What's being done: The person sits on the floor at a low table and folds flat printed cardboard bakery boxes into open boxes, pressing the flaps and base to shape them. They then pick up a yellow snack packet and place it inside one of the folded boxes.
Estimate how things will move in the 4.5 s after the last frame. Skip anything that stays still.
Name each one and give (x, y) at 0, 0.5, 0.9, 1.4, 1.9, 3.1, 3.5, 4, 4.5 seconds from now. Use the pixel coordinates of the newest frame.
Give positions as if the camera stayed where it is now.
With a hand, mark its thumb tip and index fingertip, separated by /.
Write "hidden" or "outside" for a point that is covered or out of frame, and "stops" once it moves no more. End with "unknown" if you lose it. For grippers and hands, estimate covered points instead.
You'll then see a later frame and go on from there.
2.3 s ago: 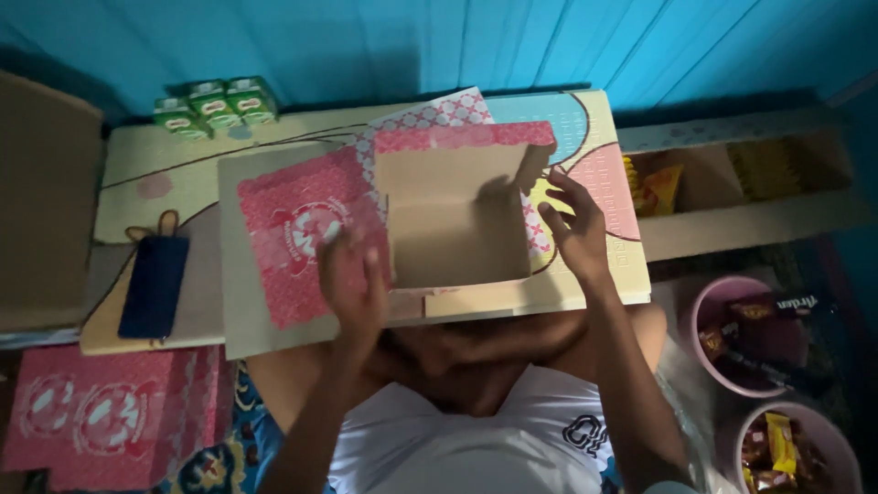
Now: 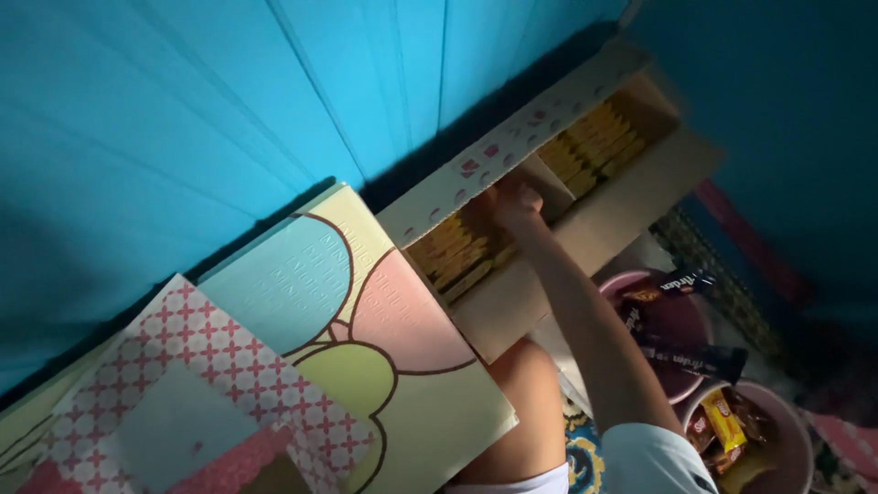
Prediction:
yellow Nabati wafer packet: hidden (532, 204) (533, 326) outside outside outside outside outside outside
right hand: (502, 192)/(508, 189) (547, 223)/(562, 205) (560, 367)/(573, 331) outside outside outside outside outside outside

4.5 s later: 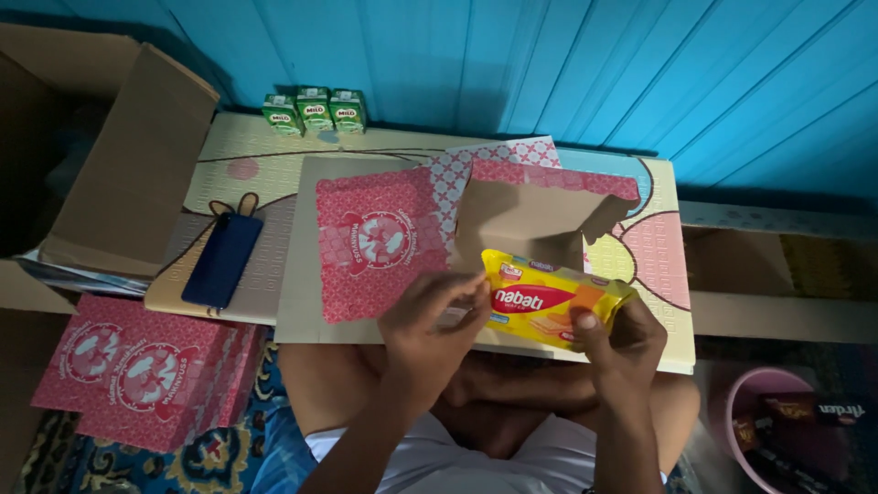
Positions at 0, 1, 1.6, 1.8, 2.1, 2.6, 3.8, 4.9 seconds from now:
yellow Nabati wafer packet: (549, 302) (545, 286) (517, 270) (503, 265) (493, 299) (473, 312) (485, 313) (505, 298)
left hand: (483, 296)/(477, 275) (472, 324)/(467, 288) (533, 352)/(501, 287) (474, 320)/(474, 291) (443, 299)/(450, 273) (468, 323)/(441, 267) (475, 348)/(436, 279) (500, 300)/(489, 287)
right hand: (581, 318)/(588, 299) (586, 293)/(585, 287) (501, 341)/(519, 314) (484, 366)/(501, 317) (548, 304)/(571, 267) (553, 320)/(550, 299) (564, 318)/(566, 309) (512, 320)/(529, 288)

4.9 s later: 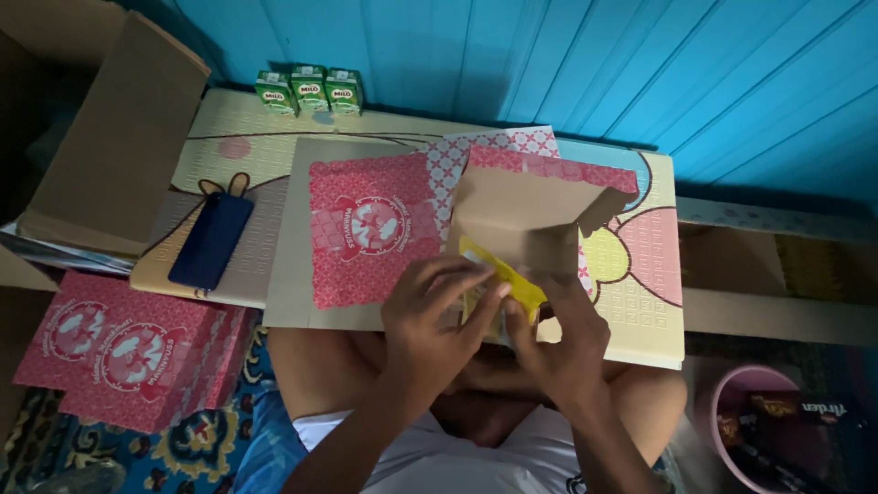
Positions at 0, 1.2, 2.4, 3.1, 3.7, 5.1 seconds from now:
yellow Nabati wafer packet: (502, 285) (508, 276) (528, 264) (526, 260) (513, 288) (484, 315)
left hand: (497, 287)/(487, 273) (500, 281)/(490, 267) (517, 283)/(505, 271) (511, 266)/(510, 255) (493, 308)/(489, 272) (475, 315)/(477, 278)
right hand: (509, 307)/(527, 275) (515, 298)/(535, 269) (532, 289)/(560, 257) (542, 258)/(552, 226) (552, 269)/(551, 237) (573, 278)/(557, 289)

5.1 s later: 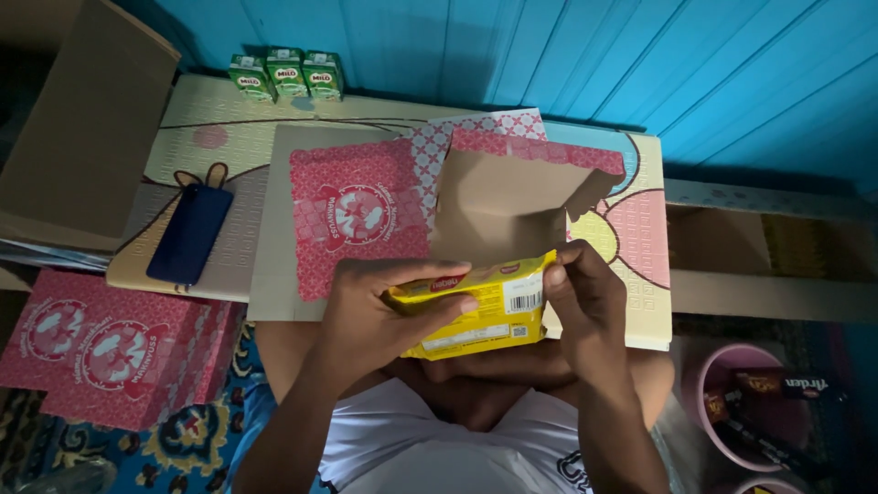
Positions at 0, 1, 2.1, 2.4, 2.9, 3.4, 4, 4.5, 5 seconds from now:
yellow Nabati wafer packet: (473, 306) (482, 291) (467, 285) (469, 305) (475, 305) (477, 302) (506, 260) (478, 236) (466, 239)
left hand: (463, 307)/(465, 269) (470, 310)/(463, 263) (477, 326)/(434, 282) (478, 350)/(451, 313) (434, 315)/(430, 286) (434, 299)/(426, 267) (393, 341)/(383, 318) (363, 420)/(340, 387) (364, 412)/(342, 386)
right hand: (562, 266)/(546, 278) (561, 285)/(556, 285) (480, 351)/(499, 298) (490, 359)/(497, 271) (479, 351)/(494, 273) (483, 344)/(495, 271) (520, 302)/(520, 229) (496, 265)/(473, 211) (483, 266)/(469, 217)

